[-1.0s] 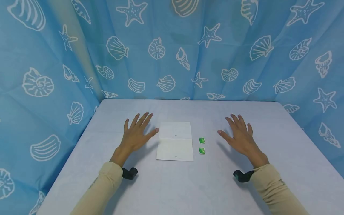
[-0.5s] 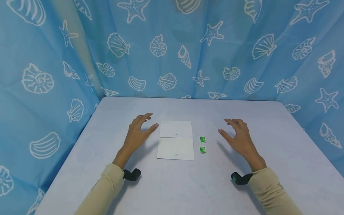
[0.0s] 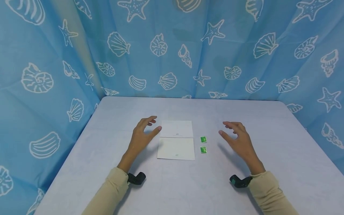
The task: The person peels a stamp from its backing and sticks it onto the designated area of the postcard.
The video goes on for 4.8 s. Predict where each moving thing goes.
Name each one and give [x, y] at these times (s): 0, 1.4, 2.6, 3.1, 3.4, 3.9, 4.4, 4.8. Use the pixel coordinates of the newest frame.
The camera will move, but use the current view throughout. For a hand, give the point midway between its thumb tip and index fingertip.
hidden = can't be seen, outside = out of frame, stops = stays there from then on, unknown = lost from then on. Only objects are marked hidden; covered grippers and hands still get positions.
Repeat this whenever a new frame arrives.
left hand: [162, 121] [169, 128] [176, 133] [178, 135] [179, 136] [181, 137] [182, 139] [183, 140]
right hand: [222, 126] [217, 135] [213, 140] [211, 143] [210, 143] [209, 145] stops

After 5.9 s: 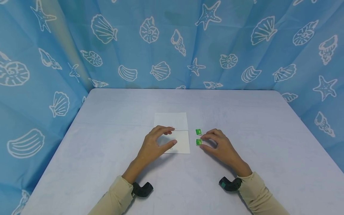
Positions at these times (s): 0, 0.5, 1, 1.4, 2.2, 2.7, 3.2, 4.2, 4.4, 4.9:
green postage stamp: [199, 142] [199, 145] [199, 144] [199, 143] [197, 141] [196, 140] [194, 142] [191, 145] stops
left hand: [178, 134] [178, 135] [178, 134] [178, 135] [179, 136] [180, 137] [181, 138] [183, 141] [184, 141] [185, 143]
right hand: [202, 142] [204, 140] [201, 144] [202, 143] [200, 141] [199, 141] [197, 142] [194, 144] stops

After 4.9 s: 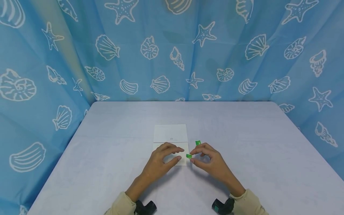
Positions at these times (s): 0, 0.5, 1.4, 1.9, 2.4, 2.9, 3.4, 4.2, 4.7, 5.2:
green postage stamp: [189, 156] [187, 158] [183, 170] [183, 170] [188, 163] [187, 164] [186, 164] [184, 155] stops
left hand: [184, 153] [185, 156] [184, 157] [183, 157] [184, 156] [186, 160] [185, 160] [183, 155] [185, 157] [186, 158]
right hand: [192, 156] [191, 158] [189, 162] [186, 164] [191, 157] [191, 157] [190, 157] [191, 155] [188, 157] [188, 157]

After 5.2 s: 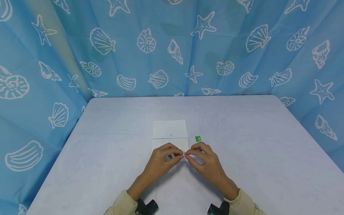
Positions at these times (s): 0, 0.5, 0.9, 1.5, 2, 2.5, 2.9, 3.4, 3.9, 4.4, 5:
small white backing paper: hidden hidden hidden [191, 153] [195, 150] [199, 147] [198, 152] [197, 154] hidden hidden hidden
right hand: [187, 154] [189, 153] [191, 152] [194, 152] [199, 150] [203, 149] [203, 150] [202, 153] [199, 153] [192, 155] [194, 153]

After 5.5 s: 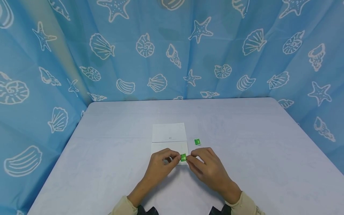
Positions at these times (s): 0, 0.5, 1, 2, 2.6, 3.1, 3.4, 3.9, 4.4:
green postage stamp: [183, 158] [182, 158] [184, 155] [188, 147] [190, 142] [191, 135] [189, 132] [188, 130] [186, 128]
left hand: [184, 155] [183, 153] [181, 150] [157, 131] [158, 134] [158, 136] stops
right hand: [189, 158] [189, 156] [189, 154] [193, 147] [195, 141] [195, 134] [194, 132] [192, 130] [191, 128]

